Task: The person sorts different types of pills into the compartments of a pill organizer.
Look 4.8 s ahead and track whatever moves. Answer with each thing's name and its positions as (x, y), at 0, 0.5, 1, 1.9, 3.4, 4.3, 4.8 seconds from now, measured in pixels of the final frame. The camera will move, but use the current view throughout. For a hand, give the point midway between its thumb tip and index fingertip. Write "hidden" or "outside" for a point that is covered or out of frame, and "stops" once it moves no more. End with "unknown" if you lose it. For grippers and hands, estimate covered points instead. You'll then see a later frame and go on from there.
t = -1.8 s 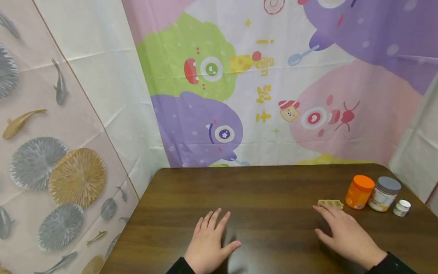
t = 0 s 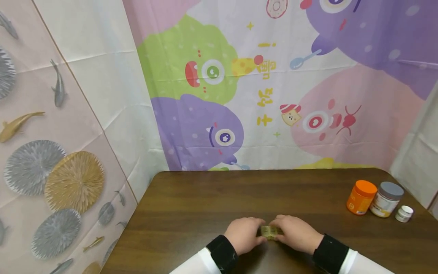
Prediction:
orange pill bottle: (359, 200) (359, 200) (359, 200) (359, 200) (357, 201) (333, 221) (289, 253)
orange bottle cap: (365, 187) (365, 187) (365, 187) (365, 187) (363, 187) (340, 208) (294, 237)
left hand: (262, 227) (262, 229) (261, 215) (263, 218) (243, 238) (248, 240) (265, 239)
right hand: (266, 229) (264, 229) (264, 227) (265, 227) (346, 181) (326, 203) (282, 232)

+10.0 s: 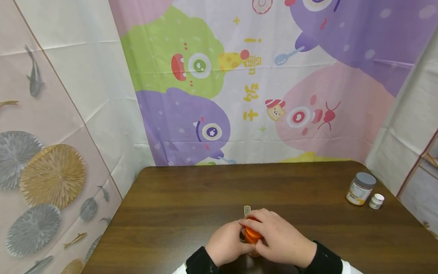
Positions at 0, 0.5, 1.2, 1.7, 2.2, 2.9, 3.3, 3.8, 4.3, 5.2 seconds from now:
orange pill bottle: (252, 240) (254, 242) (255, 239) (255, 239) (255, 239) (255, 239) (253, 235) (252, 234) (249, 232) (232, 219)
orange bottle cap: (254, 228) (255, 227) (266, 218) (287, 223) (287, 237) stops
left hand: (253, 232) (253, 234) (254, 233) (254, 233) (254, 232) (252, 230) (251, 226) (251, 226) (248, 226) (232, 215)
right hand: (243, 225) (244, 226) (256, 215) (278, 220) (277, 231) (275, 232) (275, 232) (275, 232) (274, 230) (277, 218)

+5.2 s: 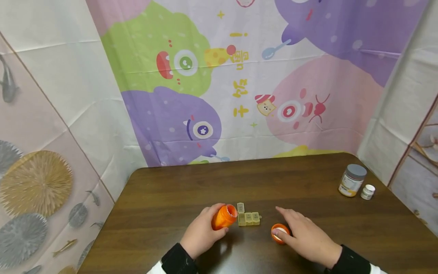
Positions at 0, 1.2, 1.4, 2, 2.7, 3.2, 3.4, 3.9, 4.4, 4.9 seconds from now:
orange pill bottle: (224, 218) (230, 215) (230, 214) (232, 213) (233, 213) (234, 213) (234, 213) (233, 213) (231, 213) (242, 229)
left hand: (224, 213) (228, 210) (228, 209) (229, 208) (231, 206) (230, 205) (230, 205) (229, 207) (228, 209) (239, 222)

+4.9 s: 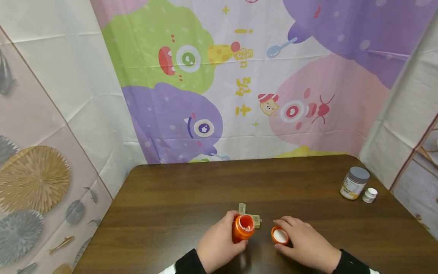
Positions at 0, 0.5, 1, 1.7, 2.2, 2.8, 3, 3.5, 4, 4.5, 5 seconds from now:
orange pill bottle: (242, 230) (255, 240) stops
orange bottle cap: (280, 235) (280, 235) (280, 236) (275, 219) (255, 226) (254, 230) stops
left hand: (240, 223) (253, 234) stops
right hand: (269, 229) (267, 232) (269, 233) (263, 213) (252, 228) (245, 230) (244, 225) (244, 226) (245, 224) (242, 222) (245, 228)

